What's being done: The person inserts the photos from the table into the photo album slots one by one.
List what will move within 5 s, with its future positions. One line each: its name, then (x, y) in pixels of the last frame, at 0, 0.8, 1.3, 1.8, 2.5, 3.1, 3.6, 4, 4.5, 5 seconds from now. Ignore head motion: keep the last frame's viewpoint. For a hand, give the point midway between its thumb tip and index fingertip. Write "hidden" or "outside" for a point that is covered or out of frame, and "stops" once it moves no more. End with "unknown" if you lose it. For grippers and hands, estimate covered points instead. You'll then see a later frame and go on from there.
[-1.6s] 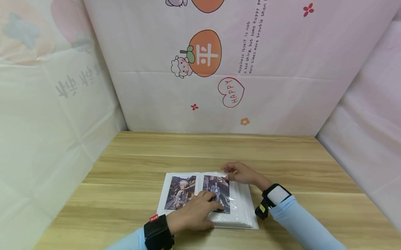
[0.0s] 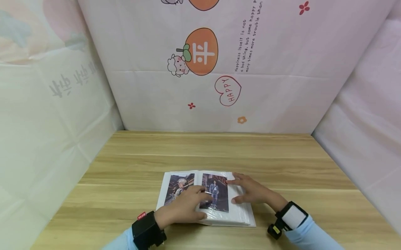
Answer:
left hand: (214, 208) (180, 176) (179, 178) (179, 180) (174, 171) (170, 177) (172, 174) (174, 172) (177, 171) (182, 171)

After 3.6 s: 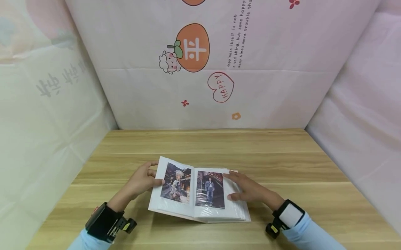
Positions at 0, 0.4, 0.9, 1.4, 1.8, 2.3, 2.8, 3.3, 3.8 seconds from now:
white photo album: (199, 193) (200, 193) (202, 192) (204, 192) (206, 191) (208, 192) (211, 192) (216, 193) (218, 192)
left hand: (166, 172) (168, 170) (171, 169) (176, 169) (178, 169) (180, 178) (187, 182) (197, 184) (205, 189)
right hand: (230, 186) (232, 186) (235, 188) (242, 189) (253, 196) stops

